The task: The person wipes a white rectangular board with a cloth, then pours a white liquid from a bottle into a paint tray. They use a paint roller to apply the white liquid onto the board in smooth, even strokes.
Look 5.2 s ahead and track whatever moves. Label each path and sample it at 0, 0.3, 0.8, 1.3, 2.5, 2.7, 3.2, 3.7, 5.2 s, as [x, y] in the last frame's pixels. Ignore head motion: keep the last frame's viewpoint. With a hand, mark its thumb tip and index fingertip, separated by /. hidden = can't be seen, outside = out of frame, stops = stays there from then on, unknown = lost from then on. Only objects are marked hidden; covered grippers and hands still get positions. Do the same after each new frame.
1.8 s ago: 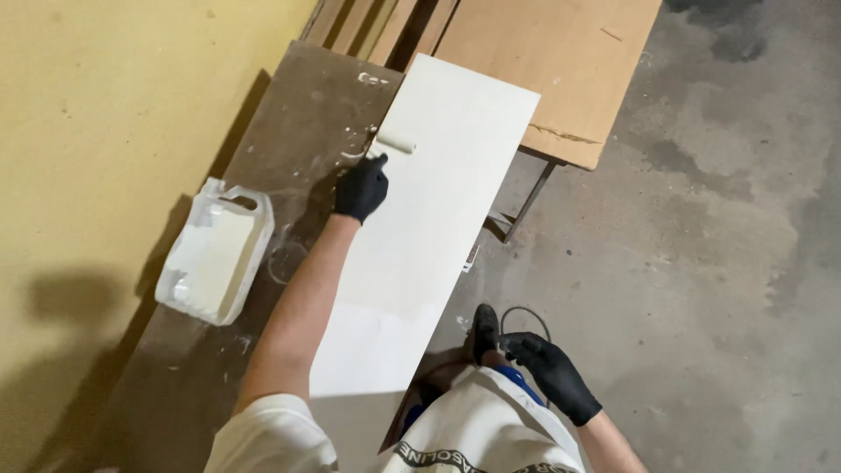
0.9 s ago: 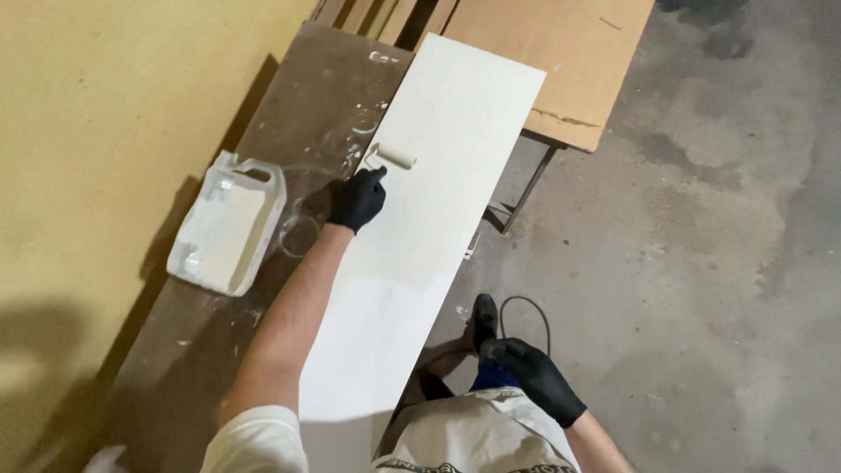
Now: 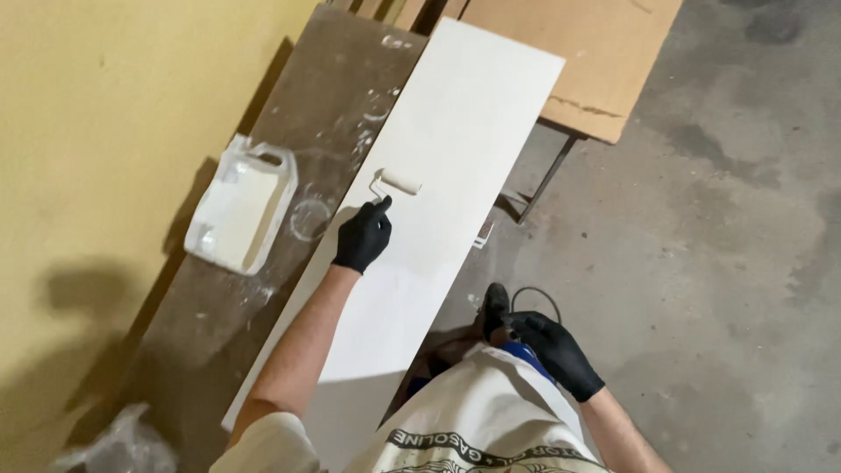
small white paint roller: [397, 184] [348, 284] [432, 136] [481, 54] [460, 114] [493, 59] [440, 164] [373, 285] [388, 296]
left hand: [380, 218]/[391, 201] [330, 317]/[344, 300] [415, 163]/[427, 146] [468, 84]/[475, 71] [444, 144]/[454, 129] [476, 90]/[484, 77] [424, 199]/[431, 180] [355, 319]/[368, 300] [368, 337]/[378, 313]
right hand: [521, 330]/[507, 321] [479, 368]/[474, 353] [513, 342]/[500, 339] [558, 314]/[542, 304] [529, 340]/[515, 335] [562, 324]/[545, 316] [533, 332]/[524, 324] [484, 372]/[477, 361] [482, 383]/[474, 370]

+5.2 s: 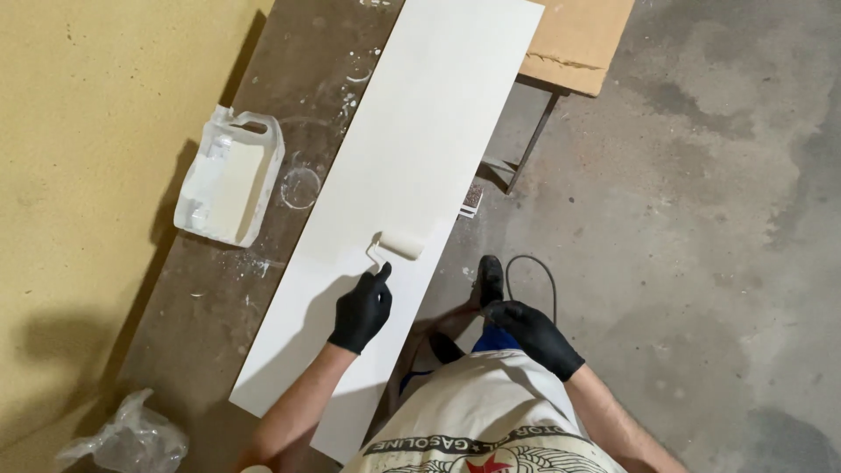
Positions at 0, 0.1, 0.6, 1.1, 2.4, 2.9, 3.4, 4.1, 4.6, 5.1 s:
small white paint roller: [397, 246] [409, 220] [506, 35] [478, 99] [463, 162] [451, 186] [453, 191] [492, 69] [398, 261] [441, 140]
left hand: [382, 286]/[389, 262] [394, 256]/[402, 234] [490, 69]/[499, 55] [467, 136]/[470, 119] [447, 204]/[450, 181] [434, 226]/[439, 202] [439, 232]/[444, 208] [477, 91]/[484, 83] [384, 302]/[390, 275] [433, 175]/[437, 157]
right hand: [496, 314]/[487, 304] [500, 308]/[491, 300] [566, 269]/[550, 260] [548, 267]/[539, 263] [547, 292]/[540, 282] [545, 291]/[541, 280] [536, 288]/[526, 280] [562, 277]/[546, 270] [505, 329]/[496, 319] [521, 313]/[508, 309]

